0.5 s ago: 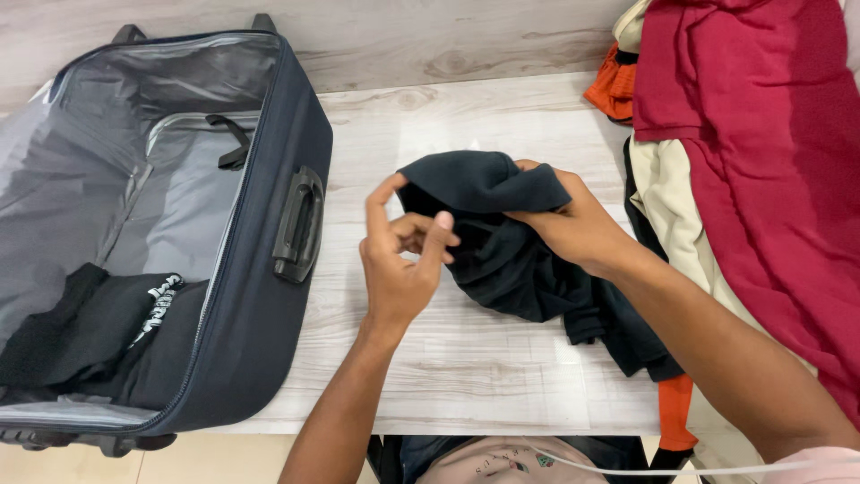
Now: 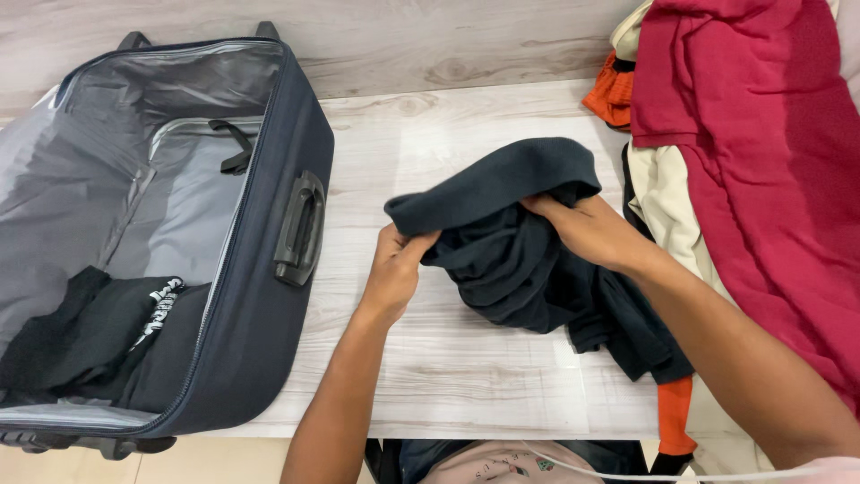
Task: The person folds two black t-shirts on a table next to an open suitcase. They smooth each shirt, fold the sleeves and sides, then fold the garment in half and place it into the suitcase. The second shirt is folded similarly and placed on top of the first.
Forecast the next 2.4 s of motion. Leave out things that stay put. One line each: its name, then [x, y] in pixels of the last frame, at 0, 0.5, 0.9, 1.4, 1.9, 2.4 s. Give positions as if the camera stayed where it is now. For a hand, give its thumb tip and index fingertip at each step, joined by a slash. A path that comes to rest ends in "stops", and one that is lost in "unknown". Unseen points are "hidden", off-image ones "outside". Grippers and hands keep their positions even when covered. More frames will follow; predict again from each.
black collared t-shirt: [511, 253] [511, 262] [509, 264] [504, 251] [506, 232] [535, 265]
left hand: [435, 231]/[449, 228] [459, 222]/[478, 233] [441, 220]/[453, 215] [380, 211]/[412, 221] [349, 187]/[390, 182] [317, 175]/[310, 141]
right hand: [529, 200]/[519, 195] [534, 212]/[548, 177] [542, 251]/[523, 189] [579, 212]/[575, 196] [628, 181]/[606, 161] [748, 106]/[725, 94]

